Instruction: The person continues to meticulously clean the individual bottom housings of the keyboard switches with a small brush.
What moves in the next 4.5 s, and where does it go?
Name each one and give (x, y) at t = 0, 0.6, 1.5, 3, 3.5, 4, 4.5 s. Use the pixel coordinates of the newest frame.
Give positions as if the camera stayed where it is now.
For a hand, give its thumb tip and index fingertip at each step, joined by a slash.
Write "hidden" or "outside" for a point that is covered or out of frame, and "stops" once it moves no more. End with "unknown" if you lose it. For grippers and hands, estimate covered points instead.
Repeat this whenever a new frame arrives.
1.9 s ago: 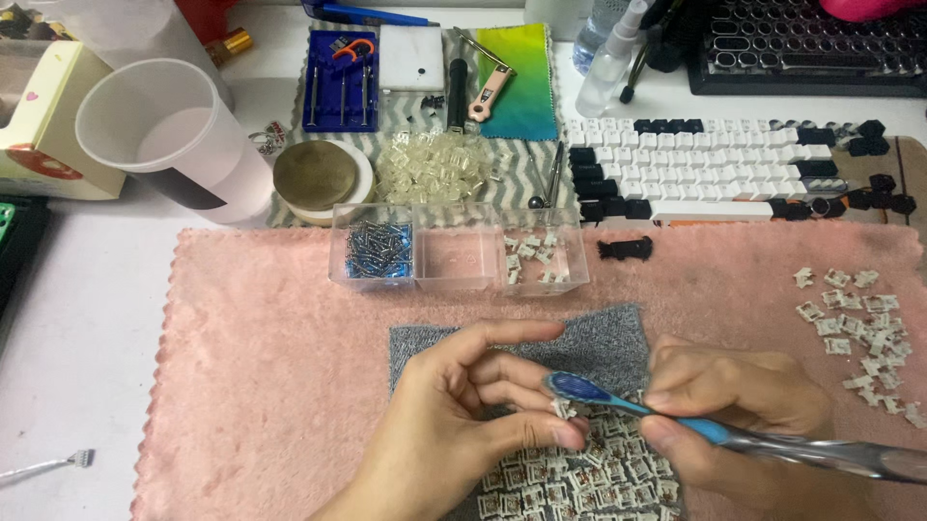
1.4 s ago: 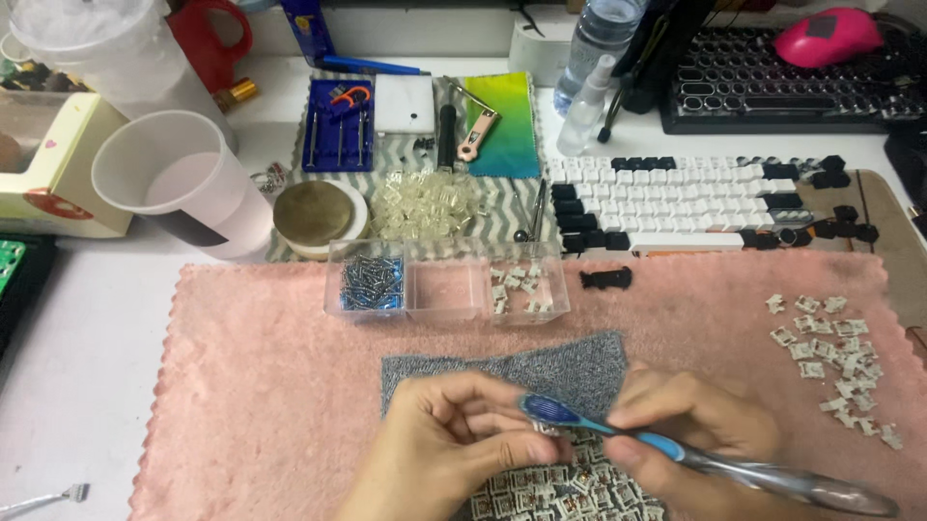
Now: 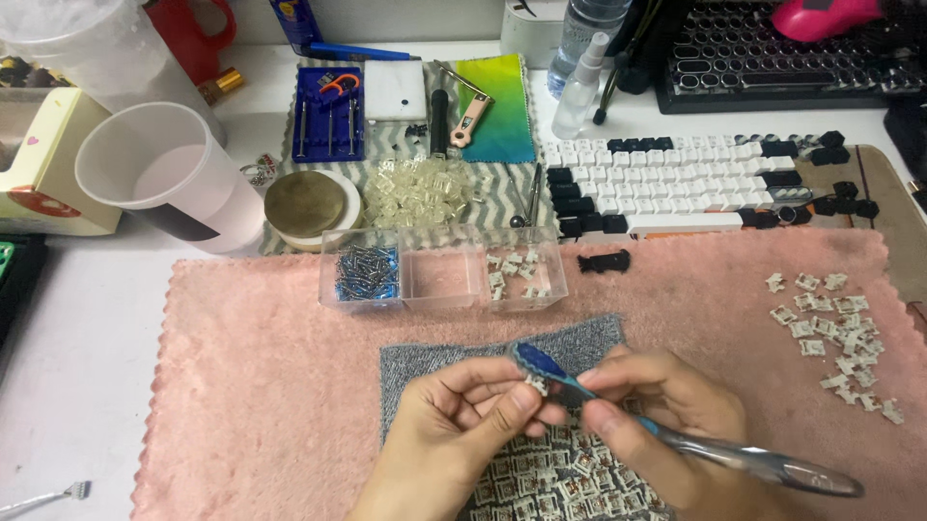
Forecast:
blue and gray toothbrush: (681, 443) (688, 443) (708, 453) (698, 458) (705, 458) (698, 455) (691, 450)
white switch bottom housing: (535, 384) (527, 385) (515, 362) (532, 384) (518, 364) (540, 388) (520, 374)
left hand: (533, 407)/(535, 388) (530, 404)/(519, 378) (522, 390)/(512, 371) (535, 411)/(526, 383) (519, 392)/(527, 351) (548, 408)/(555, 416) (521, 394)/(534, 367)

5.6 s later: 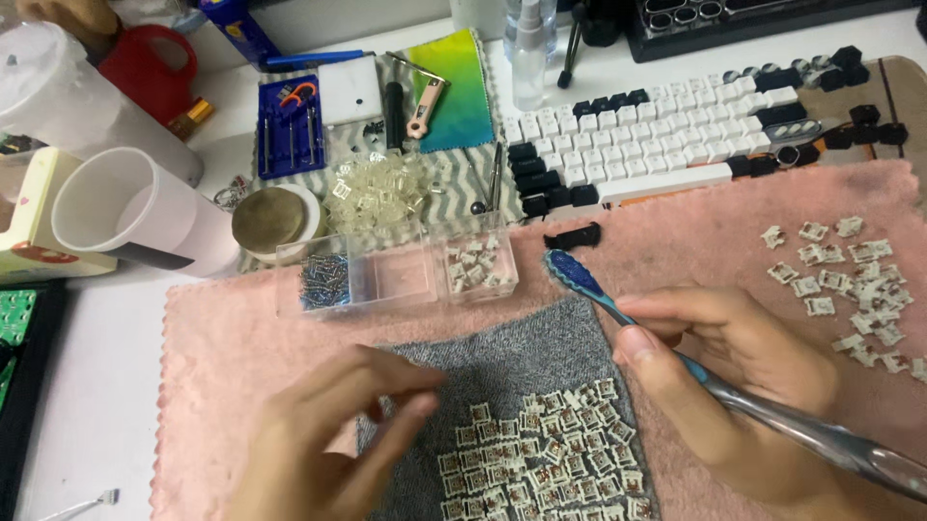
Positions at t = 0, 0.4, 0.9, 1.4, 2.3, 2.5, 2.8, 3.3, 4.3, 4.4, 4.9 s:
blue and gray toothbrush: (727, 394) (710, 378) (671, 409) (627, 432) (604, 447) (589, 448) (594, 453) (587, 454) (611, 451) (569, 461) (579, 443)
white switch bottom housing: (481, 412) (475, 411) (477, 400) (484, 372) (488, 394) (488, 392) (482, 395) (475, 396) (483, 391) (475, 400) (474, 387)
left hand: (436, 409)/(446, 390) (486, 429)/(497, 402) (475, 431)/(478, 383) (468, 398)/(495, 363) (477, 411)/(495, 411) (477, 424)/(481, 386) (482, 415)/(501, 408) (481, 421)/(480, 424) (481, 416)/(502, 402) (479, 423)/(490, 434) (478, 409)/(492, 413)
right hand: (629, 344)/(632, 305) (620, 332)/(622, 299) (617, 396)/(617, 360) (587, 416)/(597, 372) (548, 417)/(536, 383) (541, 427)/(523, 392) (541, 424)/(527, 393) (539, 434)/(524, 409) (552, 402)/(548, 384) (517, 437)/(506, 412) (512, 418)/(504, 404)

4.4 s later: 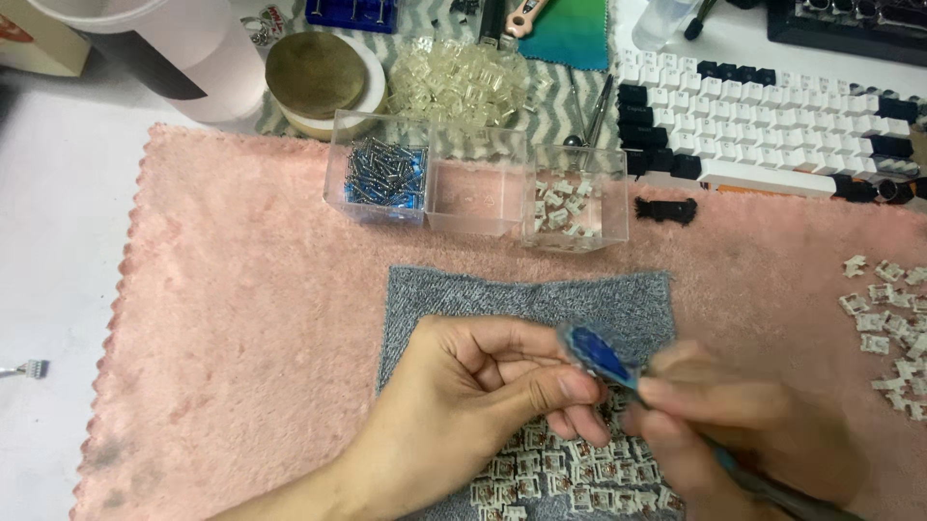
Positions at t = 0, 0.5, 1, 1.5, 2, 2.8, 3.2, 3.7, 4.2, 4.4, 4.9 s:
blue and gray toothbrush: (729, 465) (728, 444) (746, 438) (763, 430) (770, 443) (764, 412) (781, 431) (772, 449) (781, 464) (772, 440) (738, 436)
white switch bottom housing: (582, 363) (576, 348) (579, 342) (577, 353) (584, 367) (575, 379) (577, 373) (581, 379) (572, 375) (572, 384) (548, 398)
left hand: (593, 392)/(596, 407) (586, 375)/(593, 382) (579, 376)/(591, 365) (578, 369)/(593, 340) (589, 390)/(602, 343) (594, 431)/(587, 341) (590, 413)/(572, 306) (598, 422)/(571, 328) (585, 408)/(578, 299) (593, 415)/(591, 313) (551, 426)/(594, 351)
right hand: (646, 419)/(636, 388) (628, 395)/(623, 377) (647, 377)/(637, 356) (661, 401)/(642, 368) (661, 406)/(642, 385) (686, 403)/(667, 403) (682, 397)/(645, 367) (668, 420)/(641, 398) (667, 447)/(631, 409) (665, 420)/(632, 402) (624, 424)/(602, 408)

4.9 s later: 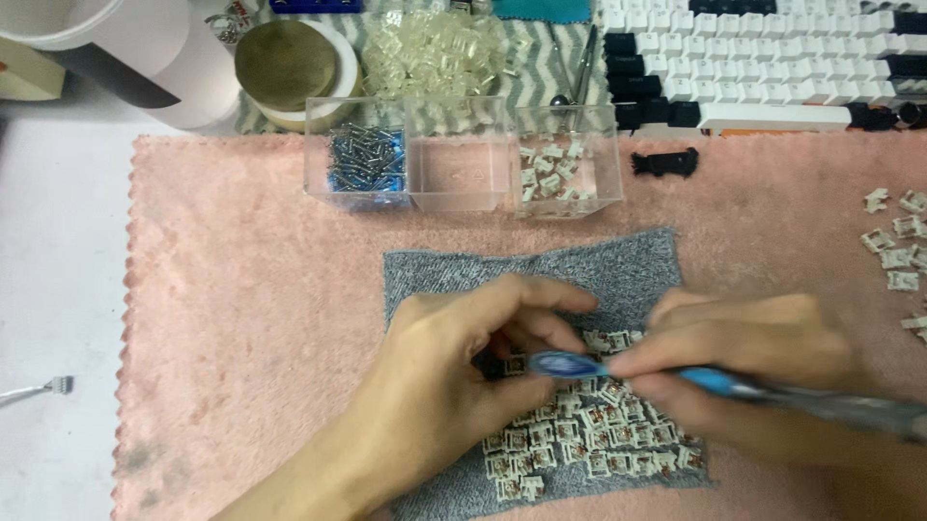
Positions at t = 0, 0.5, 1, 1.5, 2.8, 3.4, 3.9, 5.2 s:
blue and gray toothbrush: (746, 389) (807, 372) (838, 379) (844, 360) (751, 405) (730, 411) (759, 418) (777, 409)
white switch bottom housing: (547, 368) (533, 310) hidden hidden hidden hidden hidden hidden
white switch bottom housing: hidden hidden hidden hidden (579, 337) (563, 338) (568, 352) (558, 350)
left hand: (554, 395)/(590, 316) (561, 345)/(558, 284) (629, 169)/(627, 120) (601, 418)/(594, 370) (563, 377)/(572, 325) (572, 383)/(555, 279) (582, 392)/(554, 275) (573, 388)/(556, 291)
right hand: (628, 387)/(604, 373) (680, 347)/(661, 334) (699, 341)/(680, 334) (715, 324)/(696, 309) (669, 376)/(658, 333) (641, 382)/(612, 334) (653, 389)/(621, 344) (651, 377)/(619, 354)

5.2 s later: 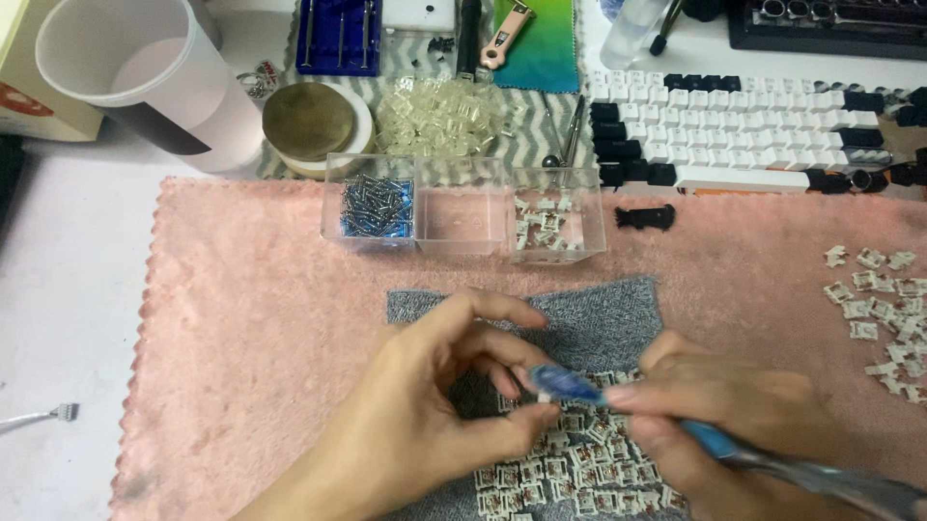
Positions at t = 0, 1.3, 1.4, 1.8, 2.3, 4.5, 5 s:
blue and gray toothbrush: (739, 453) (703, 439) (732, 429) (836, 401) (868, 392) hidden (419, 321)
white switch bottom housing: (547, 394) (517, 417) (535, 406) hidden hidden hidden hidden
white switch bottom housing: hidden hidden hidden hidden hidden outside (911, 396)
left hand: (561, 430)/(545, 339) (537, 441)/(566, 351) (554, 431)/(565, 346) (559, 300)/(573, 261) (583, 193)/(613, 181) unknown
right hand: (629, 421)/(601, 399) (598, 429)/(568, 423) (617, 417)/(591, 412) (717, 369)/(687, 350) (739, 348)/(707, 329) (922, 402)/outside (917, 416)/outside

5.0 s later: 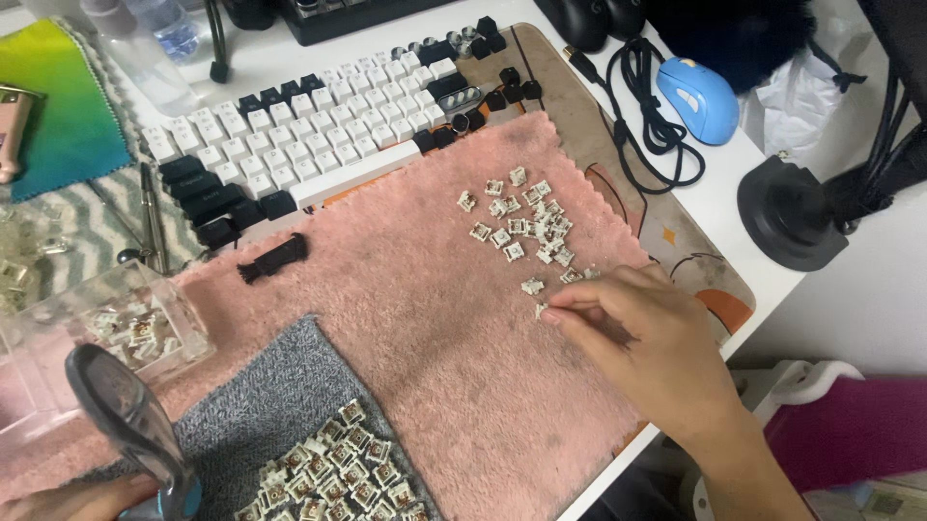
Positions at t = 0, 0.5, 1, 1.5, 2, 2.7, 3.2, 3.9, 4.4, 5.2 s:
blue and gray toothbrush: (171, 475) (174, 476) (173, 477) (170, 476) (166, 474) (171, 476) (170, 469) (165, 471) (161, 466) (155, 458)
white switch bottom housing: (569, 275) hidden hidden hidden (567, 279) (556, 292) (562, 295) stops
white switch bottom housing: (591, 272) hidden hidden hidden hidden hidden hidden (589, 274) (574, 292) (567, 296)
left hand: outside/(169, 488) outside/(165, 481) outside/(169, 486) outside/(163, 487) outside/(162, 484) outside/(152, 482) stops
right hand: (551, 323)/(556, 315) (537, 326)/(553, 303) (532, 322)/(533, 286) (546, 310)/(556, 288) (578, 294)/(573, 289) (565, 300)/(555, 288) (570, 309)/(554, 288) (597, 295)/(583, 268) (591, 308)/(568, 288) (560, 279)/(570, 277)

